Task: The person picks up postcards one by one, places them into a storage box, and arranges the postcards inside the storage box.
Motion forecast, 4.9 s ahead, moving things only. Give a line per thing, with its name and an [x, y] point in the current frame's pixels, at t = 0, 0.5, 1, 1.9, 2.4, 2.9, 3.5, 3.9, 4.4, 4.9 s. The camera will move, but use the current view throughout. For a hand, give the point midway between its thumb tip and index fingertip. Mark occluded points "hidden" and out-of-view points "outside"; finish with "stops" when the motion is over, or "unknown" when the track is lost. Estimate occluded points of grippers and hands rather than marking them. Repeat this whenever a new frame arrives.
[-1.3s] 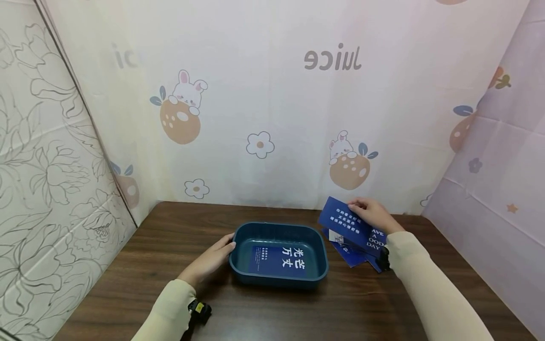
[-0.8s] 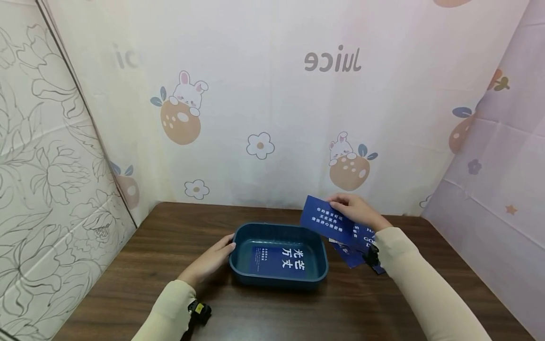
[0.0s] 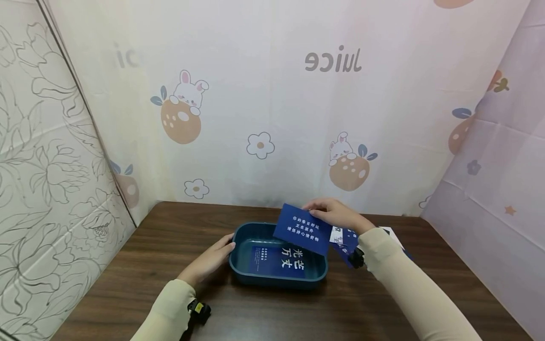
blue postcard with three lines of small Chinese text: [303, 229] [293, 232] [285, 244] [279, 257] [279, 259] stops
right hand: [315, 211] [303, 215] [291, 226] [283, 241] [284, 245] [285, 244] [300, 226] [318, 222] [350, 219] [366, 224]

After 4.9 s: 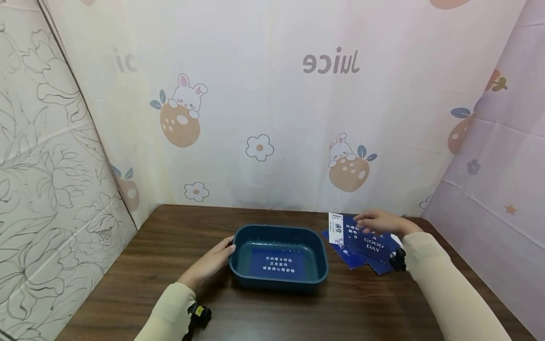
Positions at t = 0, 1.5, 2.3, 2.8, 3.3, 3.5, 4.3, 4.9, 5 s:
blue HAVE A GOOD DAY postcard: [375, 243] [375, 243] [376, 243] [373, 241] [373, 240] [372, 238] [367, 231] [363, 228] [361, 230]
right hand: [365, 224] [392, 242] [388, 242] [389, 241] [391, 240] [391, 237] [389, 224] [385, 219] [383, 219]

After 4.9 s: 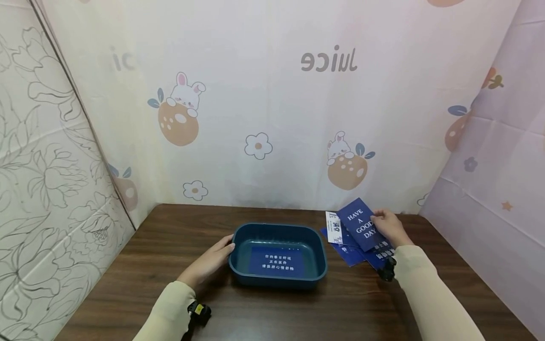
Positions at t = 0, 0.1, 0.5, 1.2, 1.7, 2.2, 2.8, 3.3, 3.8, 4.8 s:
blue HAVE A GOOD DAY postcard: [362, 224] [360, 226] [353, 219] [331, 213] [315, 218] [296, 228] [284, 238] [279, 244] [276, 250] [276, 255]
right hand: [383, 217] [381, 217] [374, 211] [347, 198] [330, 201] [310, 210] [293, 221] [285, 226] [281, 232] [280, 239]

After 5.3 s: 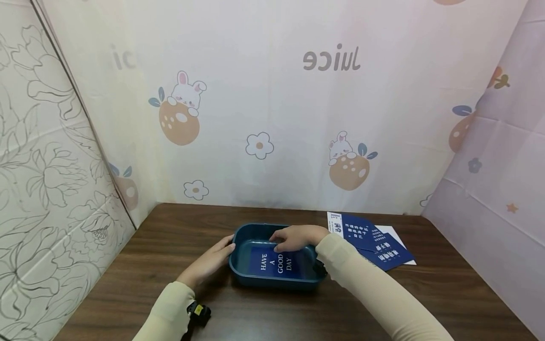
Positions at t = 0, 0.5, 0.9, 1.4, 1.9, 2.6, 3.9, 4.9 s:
right hand: [280, 249] [285, 241] [296, 231] [316, 223] [341, 222] [363, 229] [375, 235] [376, 233]

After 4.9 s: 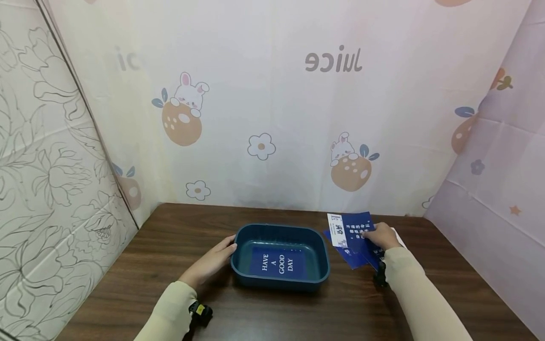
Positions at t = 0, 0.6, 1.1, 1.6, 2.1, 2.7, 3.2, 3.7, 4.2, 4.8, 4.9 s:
blue postcard with Chinese quotation: [359, 230] [357, 227] [355, 223] [350, 223] [342, 220] [331, 216] [318, 216] [306, 221] [291, 228] [280, 245] [280, 249]
right hand: [378, 235] [382, 225] [380, 217] [370, 213] [360, 208] [348, 204] [334, 201] [320, 204] [303, 211] [289, 228] [288, 231]

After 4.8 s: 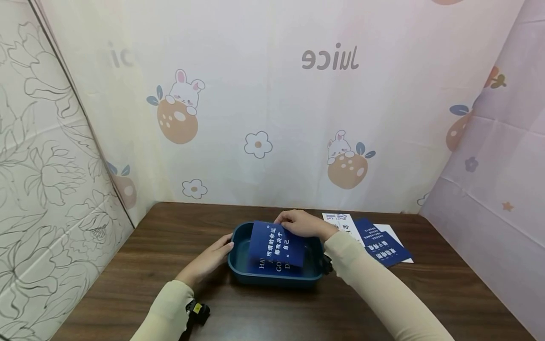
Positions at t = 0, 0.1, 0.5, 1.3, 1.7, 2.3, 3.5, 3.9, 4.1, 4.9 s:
blue postcard with Chinese quotation: [278, 243] [277, 247] [275, 253] [275, 259] stops
right hand: [286, 226] [285, 229] [283, 234] [282, 243] [281, 244] [285, 238] [332, 222] [346, 226] [353, 225] [361, 233]

